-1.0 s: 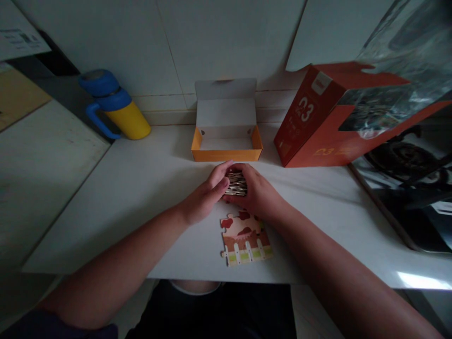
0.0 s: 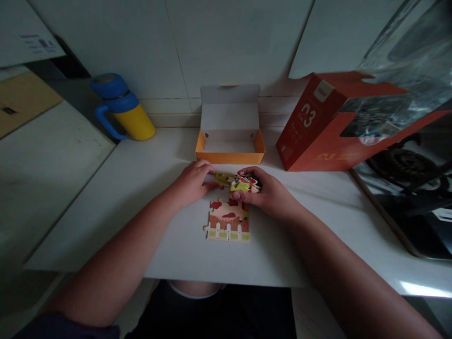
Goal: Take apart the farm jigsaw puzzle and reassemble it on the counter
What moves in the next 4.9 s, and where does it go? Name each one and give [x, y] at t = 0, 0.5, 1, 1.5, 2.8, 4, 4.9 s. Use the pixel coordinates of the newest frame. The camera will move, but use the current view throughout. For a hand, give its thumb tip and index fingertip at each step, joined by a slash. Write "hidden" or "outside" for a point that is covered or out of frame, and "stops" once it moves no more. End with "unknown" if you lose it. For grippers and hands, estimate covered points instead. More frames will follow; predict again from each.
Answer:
stack of jigsaw pieces: [245, 184] [242, 186] [245, 182] [251, 177] stops
green jigsaw section: [225, 179] [224, 179] [218, 170] [220, 175] [220, 180] [224, 174] hidden
left hand: [216, 183]/[215, 176] [221, 186]/[217, 174] [217, 175]/[209, 169] [221, 181]/[221, 177] [227, 185]/[224, 180] [224, 176]/[221, 174] [224, 190]/[228, 178]
right hand: [233, 197]/[240, 177] [231, 201]/[237, 179] [233, 194]/[242, 174] [237, 188]/[249, 167] [236, 184]/[250, 163] [238, 194]/[249, 165] [236, 194]/[248, 167]

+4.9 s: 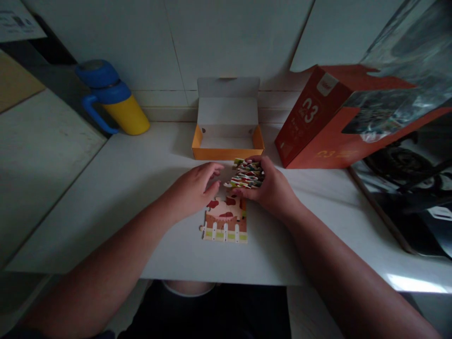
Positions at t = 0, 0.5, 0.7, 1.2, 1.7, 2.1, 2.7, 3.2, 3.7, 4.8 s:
stack of jigsaw pieces: [247, 174] [255, 168] [255, 167] [255, 168] [258, 165] [260, 164] [241, 184] [255, 166] [245, 173] [238, 180]
cow body jigsaw piece: [217, 207] [219, 208] [217, 205] [221, 212] [216, 195] [211, 187] [209, 168] [223, 183] [223, 185] hidden
brown spotted jigsaw piece: [237, 205] [237, 205] [237, 205] [240, 206] [235, 196] [235, 196] [235, 196] [235, 196] hidden hidden
fence jigsaw piece: [214, 231] [214, 231] [214, 231] [217, 230] [220, 218] [218, 212] [228, 174] hidden hidden hidden
fence corner jigsaw piece: [237, 232] [237, 232] [237, 232] [239, 229] [241, 214] [236, 218] stops
left hand: [221, 187]/[226, 175] [215, 240]/[219, 206] [216, 231]/[217, 201] [223, 227]/[227, 211] [229, 211]/[229, 205] [226, 201]/[222, 197] [226, 171]/[219, 167] [233, 183]/[227, 183] [237, 193]/[225, 180] [233, 192]/[233, 165]
right hand: [234, 192]/[247, 164] [238, 184]/[257, 158] [238, 184]/[257, 158] [238, 184]/[257, 157] [241, 182]/[261, 156] [245, 179]/[262, 156] [240, 196]/[237, 171] [244, 176]/[257, 160] [239, 190]/[246, 163] [229, 201]/[237, 161]

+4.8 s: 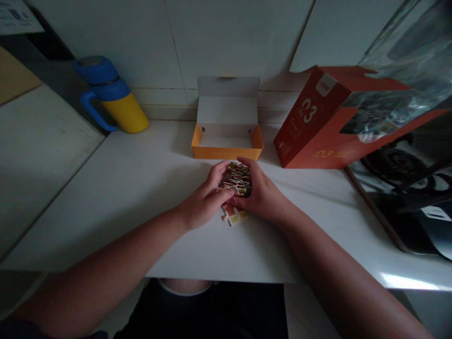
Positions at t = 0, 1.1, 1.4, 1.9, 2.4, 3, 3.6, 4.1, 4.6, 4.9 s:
stack of jigsaw pieces: [237, 179] [251, 173] [251, 172] [252, 173] [254, 177] [259, 170] [247, 174] [241, 177] [238, 180] [237, 180]
brown spotted jigsaw piece: hidden [230, 198] [230, 198] [226, 193] [221, 175] [223, 168] [230, 187] [224, 188] hidden hidden
left hand: [232, 190]/[233, 163] [232, 212]/[226, 187] [233, 214]/[228, 188] [230, 203]/[224, 188] [230, 182]/[227, 170] [222, 175]/[218, 172] [233, 193]/[228, 185] [232, 195]/[227, 179] [229, 201]/[227, 175] [236, 210]/[224, 163]
right hand: [228, 199]/[237, 160] [237, 188]/[248, 159] [238, 187]/[249, 158] [241, 185]/[249, 159] [245, 180]/[240, 171] [254, 167]/[249, 160] [232, 187]/[249, 161] [229, 200]/[242, 164] [231, 199]/[238, 164] [229, 199]/[236, 165]

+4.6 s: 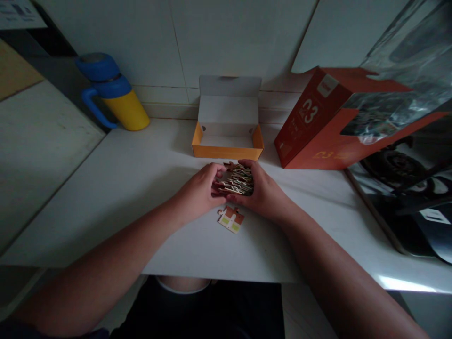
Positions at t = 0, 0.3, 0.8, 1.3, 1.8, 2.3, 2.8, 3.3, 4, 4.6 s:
stack of jigsaw pieces: [237, 179] [237, 179] [235, 176] [248, 172] [252, 170] [235, 189] [235, 185] stops
fence corner jigsaw piece: [231, 219] [231, 219] [231, 219] [231, 219] [224, 213] [218, 172] hidden hidden hidden hidden
left hand: [228, 200]/[227, 174] [235, 209]/[224, 162] [246, 193]/[236, 160] [234, 194]/[226, 175] [224, 223]/[223, 206] [211, 176]/[216, 170] [222, 175]/[226, 171] [226, 169]/[235, 167] [237, 207]/[236, 170] [234, 204]/[234, 169]
right hand: [230, 198]/[238, 164] [229, 198]/[236, 164] [227, 197]/[234, 160] [235, 184]/[246, 157] [238, 183]/[251, 157] [227, 211]/[225, 173] [225, 208]/[229, 168] [224, 210]/[228, 166] [234, 207]/[236, 162] [232, 206]/[234, 161]

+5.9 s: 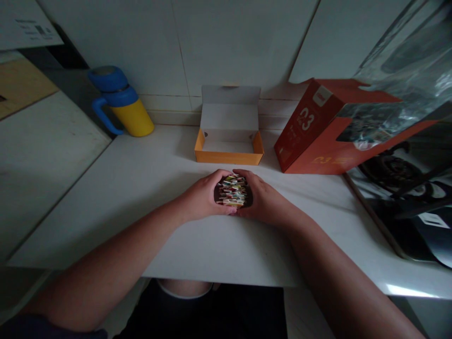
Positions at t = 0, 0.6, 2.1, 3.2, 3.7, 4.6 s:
stack of jigsaw pieces: [232, 190] [229, 183] [246, 199] [243, 195] [242, 193] [228, 175]
left hand: [235, 212]/[234, 179] [229, 201]/[231, 167] [244, 215]/[251, 182] [242, 209]/[249, 176] [244, 203]/[250, 174] [238, 195]/[227, 166]
right hand: [233, 213]/[233, 172] [234, 213]/[238, 167] [264, 162]/[233, 179] [254, 163]/[229, 173] [249, 170]/[231, 177] [253, 171]/[232, 165]

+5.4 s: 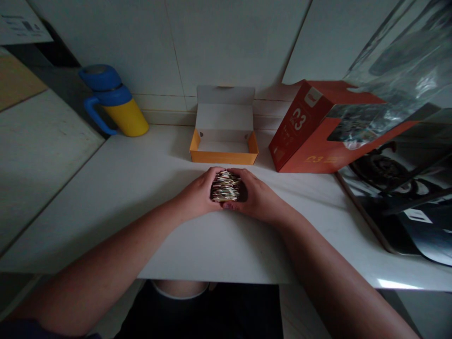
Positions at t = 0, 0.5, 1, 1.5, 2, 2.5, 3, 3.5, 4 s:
right hand: [225, 208]/[227, 172] [224, 217]/[227, 171] [225, 216]/[228, 170] [224, 208]/[233, 171] [222, 207]/[235, 163] [231, 193]/[233, 165] [232, 195]/[233, 166] [238, 194]/[234, 167] [233, 193]/[228, 170]

